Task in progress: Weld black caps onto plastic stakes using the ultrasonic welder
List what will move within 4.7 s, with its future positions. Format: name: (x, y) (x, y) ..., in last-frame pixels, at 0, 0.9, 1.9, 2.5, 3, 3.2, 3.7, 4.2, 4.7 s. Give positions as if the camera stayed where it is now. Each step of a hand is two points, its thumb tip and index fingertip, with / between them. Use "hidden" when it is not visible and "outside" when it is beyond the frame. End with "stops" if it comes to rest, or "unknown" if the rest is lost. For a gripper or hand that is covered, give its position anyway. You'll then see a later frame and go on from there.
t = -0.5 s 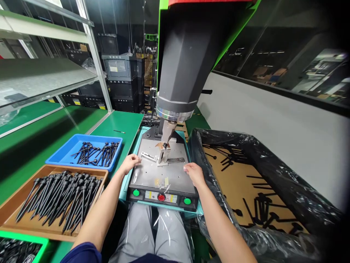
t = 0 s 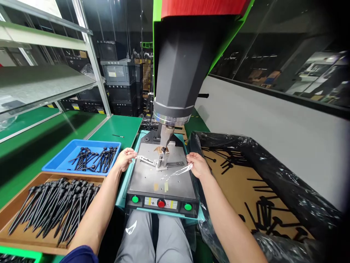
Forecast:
clear plastic film sheet: (160, 184) (159, 161) (159, 162) (161, 168) (161, 168) (161, 168) (161, 168) (161, 168) (163, 171)
left hand: (137, 155)/(133, 151) (138, 136)/(135, 135) unknown
right hand: (186, 157)/(190, 154) (177, 138)/(183, 138) (181, 141)/(184, 143) (198, 192)/(201, 192) (194, 214)/(199, 207) (190, 208)/(198, 204) (190, 208)/(197, 203) unknown

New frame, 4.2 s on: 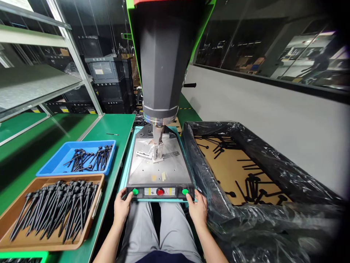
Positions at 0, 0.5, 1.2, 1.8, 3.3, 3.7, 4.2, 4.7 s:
clear plastic film sheet: (158, 161) (159, 163) (160, 173) (162, 205) (152, 212) stops
black plastic stake with cap: (157, 150) (157, 150) (157, 150) (157, 150) (158, 146) (157, 146) (159, 151) (155, 184)
left hand: (131, 192)/(127, 188) (126, 191)/(125, 194) (127, 202)/(125, 204) (130, 228)/(128, 231) (129, 232)/(124, 224) (130, 232)/(128, 227) (137, 224)/(137, 222) (149, 194)/(150, 183)

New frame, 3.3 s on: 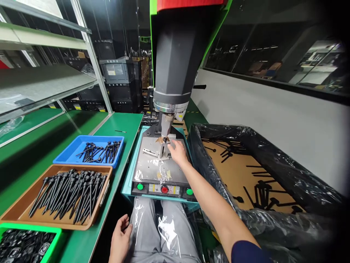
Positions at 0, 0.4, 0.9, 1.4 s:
black plastic stake with cap: (165, 145) (164, 144) (165, 148) (160, 178)
left hand: (133, 223)/(128, 216) (134, 224)/(132, 220) (142, 215)/(142, 215) (155, 187)/(156, 177)
right hand: (169, 146)/(169, 141) (165, 140)/(164, 138) (167, 147)/(165, 142) (163, 179)/(165, 172)

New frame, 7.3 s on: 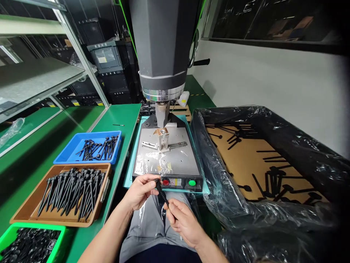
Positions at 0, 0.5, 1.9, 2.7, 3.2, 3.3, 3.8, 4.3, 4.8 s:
clear plastic film sheet: (161, 194) (161, 194) (161, 194) (161, 194) (163, 189) (163, 189) (162, 187) (162, 166) (159, 145)
black plastic stake: (163, 194) (166, 187) (162, 138) stops
small round black cap: (158, 182) (162, 175) (162, 129) stops
left hand: (156, 183)/(159, 177) (161, 176)/(163, 171) (163, 131)/(161, 132) (148, 137)/(147, 134) (135, 158)/(131, 157) (136, 157)/(133, 158) (138, 160)/(134, 162) (132, 139)/(129, 140) (130, 121)/(127, 123)
right hand: (170, 201)/(165, 209) (173, 195)/(167, 201) (191, 198)/(186, 194) (190, 191)/(188, 187) (187, 155)/(187, 153) (185, 154)/(186, 152) (178, 155)/(181, 157) (180, 133)/(184, 129) (172, 116)/(176, 115)

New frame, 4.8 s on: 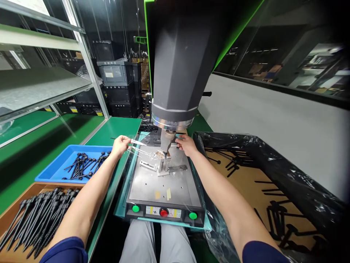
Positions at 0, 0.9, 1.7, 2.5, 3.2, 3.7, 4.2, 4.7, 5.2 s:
clear plastic film sheet: (159, 167) (159, 168) (160, 171) (163, 170) (163, 170) (163, 170) (163, 176) (162, 190) (165, 220)
left hand: (132, 139)/(128, 140) (136, 138)/(133, 138) (126, 141)/(126, 140) (135, 207)/(128, 199) (135, 209)/(127, 199) (132, 204)/(128, 196) (129, 199)/(129, 200) (123, 212)/(119, 210) (127, 250)/(126, 242)

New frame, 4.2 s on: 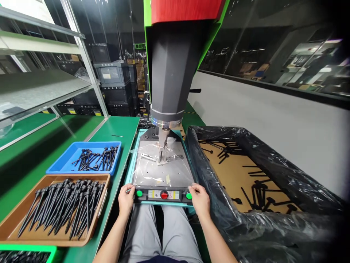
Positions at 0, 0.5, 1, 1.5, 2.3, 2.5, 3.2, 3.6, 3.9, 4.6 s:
clear plastic film sheet: (162, 165) (162, 175) (166, 199) (165, 212) (160, 206) stops
black plastic stake: (161, 154) (161, 154) (161, 154) (161, 154) (161, 154) (161, 154) (162, 151) (164, 152) (167, 177) (158, 207)
small round black cap: (163, 144) (163, 144) (163, 144) (163, 144) (163, 144) (163, 144) (163, 145) (165, 146) (169, 174) (160, 202)
left hand: (133, 186)/(133, 187) (130, 194)/(126, 194) (134, 225)/(133, 222) (134, 244)/(132, 236) (135, 246)/(135, 248) (136, 236)/(136, 235) (146, 239)/(147, 241) (146, 232)/(148, 236) (148, 218)/(152, 219) (157, 218)/(157, 221)
right hand: (190, 186)/(191, 188) (194, 198)/(198, 191) (207, 233)/(207, 226) (209, 257)/(206, 250) (200, 242)/(199, 240) (191, 210)/(188, 209) (162, 144)/(161, 145) (163, 148)/(164, 146) (165, 178)/(169, 172) (159, 206)/(155, 195)

